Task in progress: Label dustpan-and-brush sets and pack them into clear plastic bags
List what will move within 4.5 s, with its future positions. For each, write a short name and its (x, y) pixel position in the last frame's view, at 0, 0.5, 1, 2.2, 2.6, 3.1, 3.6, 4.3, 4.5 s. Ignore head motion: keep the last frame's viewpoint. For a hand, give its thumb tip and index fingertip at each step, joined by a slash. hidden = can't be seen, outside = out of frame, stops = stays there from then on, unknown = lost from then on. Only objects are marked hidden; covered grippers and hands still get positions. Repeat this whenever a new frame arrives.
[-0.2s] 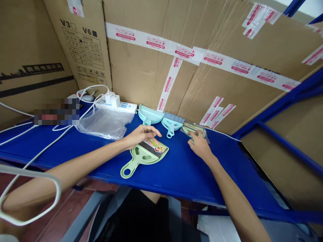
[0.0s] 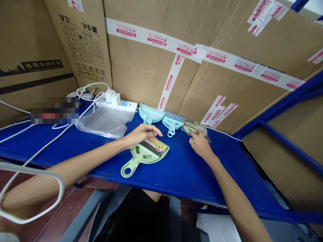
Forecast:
light blue hand brush: (174, 122) (174, 122) (174, 122) (173, 123) (174, 114) (160, 124) (170, 127) (182, 132) (181, 133)
left hand: (160, 134)/(162, 136) (160, 134)/(162, 136) (160, 134)/(162, 136) (160, 135)/(161, 137) (159, 130)/(160, 128) (155, 122)/(156, 121) (156, 129)/(158, 127) (138, 149)/(158, 152) (135, 152)/(159, 151)
right hand: (191, 138)/(188, 135) (179, 139)/(177, 129) (176, 143)/(173, 134) (178, 138)/(176, 139) (182, 138)/(179, 136) (179, 143)/(179, 145) (198, 131)/(197, 134) (207, 124)/(207, 132) (206, 125)/(205, 132)

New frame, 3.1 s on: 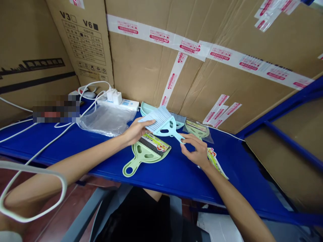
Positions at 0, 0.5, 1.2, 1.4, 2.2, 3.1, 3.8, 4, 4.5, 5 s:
light blue hand brush: (163, 123) (172, 127) (185, 132) (184, 133) (193, 138) (195, 111) (177, 123) stops
yellow-green paper label: (217, 163) (217, 163) (217, 163) (217, 163) (217, 163) (217, 163) (217, 163) (217, 163) (222, 166) (220, 163)
left hand: (157, 121)/(158, 120) (158, 128)/(160, 126) (139, 148)/(160, 152) (137, 152)/(161, 151) (155, 134)/(159, 134) (149, 125)/(150, 125) (150, 125)/(153, 124) (158, 139)/(159, 139) (159, 147)/(161, 145) (160, 147)/(163, 146)
right hand: (182, 143)/(181, 145) (201, 131)/(199, 134) (211, 124)/(210, 132) (209, 124)/(208, 132) (217, 123)/(214, 132) (202, 127)/(201, 130) (204, 130)/(203, 130) (211, 147)/(218, 147) (206, 154)/(214, 153) (210, 149)/(217, 154)

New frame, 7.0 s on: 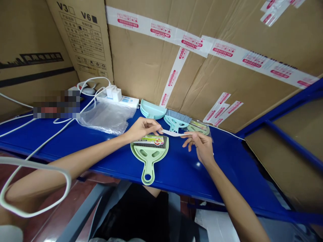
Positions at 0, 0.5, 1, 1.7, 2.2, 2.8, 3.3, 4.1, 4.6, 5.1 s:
yellow-green paper label: (172, 133) (169, 133) (155, 135) (246, 146) (217, 162) (207, 163) stops
clear plastic bag: (106, 118) (106, 118) (106, 118) (106, 118) (106, 118) (103, 116) (127, 96) (163, 132) (167, 133) (187, 130)
left hand: (162, 128)/(162, 131) (161, 131)/(162, 118) (147, 120)/(149, 125) (151, 127)/(155, 129) (151, 128)/(154, 131) (134, 122)/(126, 118) (133, 100)/(136, 97) (159, 122)/(158, 115) (157, 123)/(153, 106) (152, 113)/(154, 109)
right hand: (191, 133)/(184, 134) (182, 140)/(182, 135) (170, 152)/(164, 141) (238, 122)/(223, 128) (208, 145)/(206, 140) (209, 133)/(211, 134) (210, 127)/(210, 128) (185, 140)/(183, 139) (190, 140)/(189, 129) (201, 129)/(200, 133)

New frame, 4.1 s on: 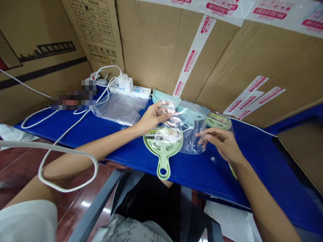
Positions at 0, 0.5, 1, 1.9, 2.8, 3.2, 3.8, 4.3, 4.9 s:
green dustpan and brush set: (163, 142) (163, 142) (163, 142) (163, 142) (180, 147) (183, 146) (181, 147) (181, 146) (189, 143)
yellow-green paper label: (161, 133) (161, 133) (161, 133) hidden (195, 140) (202, 148) (190, 144) (189, 146) (200, 144)
clear plastic bag: (182, 126) (188, 128) (212, 125) (183, 155) (157, 111) (127, 139) (130, 159) (138, 152) (139, 139)
left hand: (174, 115)/(173, 106) (173, 116)/(167, 96) (167, 104)/(169, 100) (183, 146)/(183, 146) (155, 88)/(155, 96) (156, 138)/(148, 140) (156, 148)/(149, 149) (159, 157)/(156, 146) (163, 145)/(154, 131)
right hand: (205, 136)/(201, 135) (211, 136)/(211, 123) (226, 123)/(224, 129) (202, 134)/(198, 144) (183, 160)/(184, 159) (199, 154)/(196, 132) (187, 147)/(188, 126) (193, 152)/(188, 138) (201, 143)/(197, 124)

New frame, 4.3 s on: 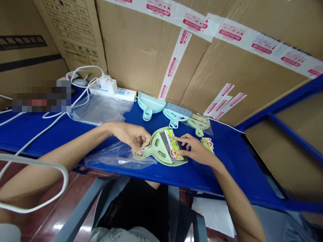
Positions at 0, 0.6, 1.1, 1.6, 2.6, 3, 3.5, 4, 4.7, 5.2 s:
green dustpan and brush set: (165, 146) (171, 142) (199, 121) (188, 125) (160, 158) (161, 137) (174, 126) (175, 127) (175, 127) (178, 128)
yellow-green paper label: (174, 145) (182, 143) (211, 123) (201, 127) (176, 147) (175, 138) (187, 130) (185, 131) (186, 132) (189, 132)
clear plastic bag: (121, 155) (120, 141) (143, 152) (144, 154) (150, 163) (148, 144) (164, 126) (166, 126) (166, 127) (169, 128)
left hand: (143, 159)/(141, 148) (146, 146)/(137, 133) (157, 135)/(162, 122) (152, 140)/(153, 142) (163, 144)/(162, 144) (156, 116)/(158, 111) (157, 116)/(160, 113) (158, 120)/(160, 114) (155, 115)/(162, 116) (157, 119)/(163, 120)
right hand: (176, 151)/(172, 138) (182, 142)/(179, 124) (210, 125)/(208, 118) (197, 130)/(197, 120) (174, 150)/(168, 141) (174, 143)/(171, 131) (185, 135)/(186, 121) (182, 139)/(189, 114) (183, 139)/(186, 117) (187, 129)/(184, 123)

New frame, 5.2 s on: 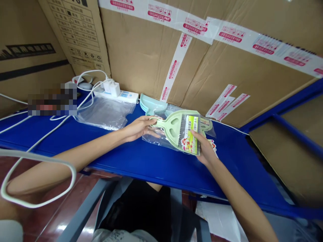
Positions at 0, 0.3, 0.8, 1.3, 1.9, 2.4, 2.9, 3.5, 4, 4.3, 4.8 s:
green dustpan and brush set: (179, 130) (178, 131) (177, 130) (174, 126) (179, 125) (215, 128) (206, 125) (203, 122) stops
yellow-green paper label: (191, 134) (191, 134) (187, 134) (184, 130) (189, 128) (220, 124) hidden hidden hidden hidden hidden
clear plastic bag: (171, 129) (173, 131) (173, 131) (179, 130) (184, 126) (216, 128) (208, 123) (204, 121) stops
left hand: (159, 120)/(164, 121) (157, 116)/(163, 119) (157, 115)/(163, 117) (154, 112)/(158, 114) (160, 117)/(164, 119) (161, 118)/(165, 123) (164, 124)/(166, 128) (163, 125)/(165, 129) (164, 128)/(165, 130) (157, 120)/(159, 122) (150, 119)/(152, 117)
right hand: (189, 130)/(185, 124) (187, 132)/(187, 123) (187, 132)/(189, 122) (199, 124)/(195, 125) (189, 131)/(190, 124) (224, 124)/(222, 122) (198, 128)/(200, 123) (201, 134)/(197, 130) (200, 136)/(196, 133) (199, 130)/(201, 121) (200, 128)/(195, 123)

